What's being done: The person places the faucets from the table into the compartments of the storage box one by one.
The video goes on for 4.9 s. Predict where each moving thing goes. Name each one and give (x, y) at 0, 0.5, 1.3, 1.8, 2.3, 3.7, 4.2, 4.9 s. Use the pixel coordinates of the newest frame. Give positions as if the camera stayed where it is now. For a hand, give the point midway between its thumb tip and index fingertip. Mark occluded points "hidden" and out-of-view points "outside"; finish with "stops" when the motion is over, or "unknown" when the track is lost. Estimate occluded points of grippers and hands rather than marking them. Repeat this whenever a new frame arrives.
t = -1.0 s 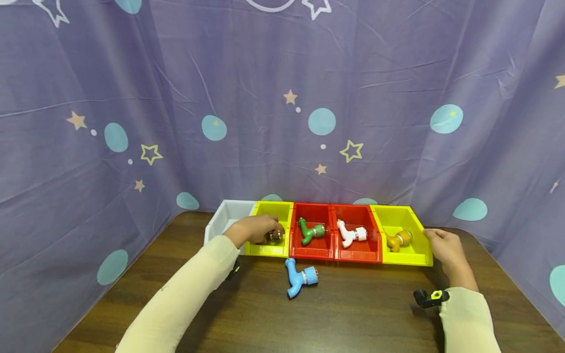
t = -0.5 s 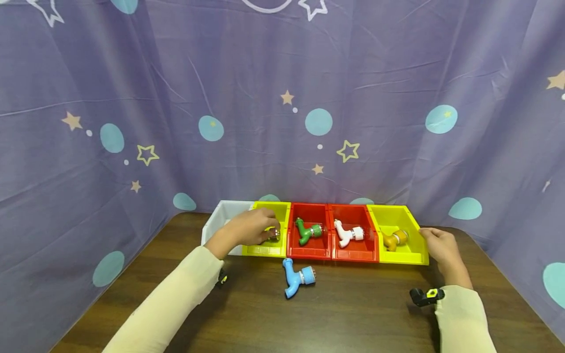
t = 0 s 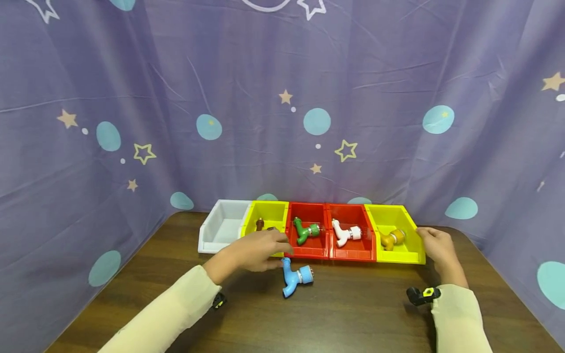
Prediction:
blue faucet: (295, 277) (295, 277) (296, 280) (297, 277) (282, 257) (225, 225) stops
left hand: (282, 261) (286, 291) (290, 298) (288, 296) (274, 276) (220, 239) stops

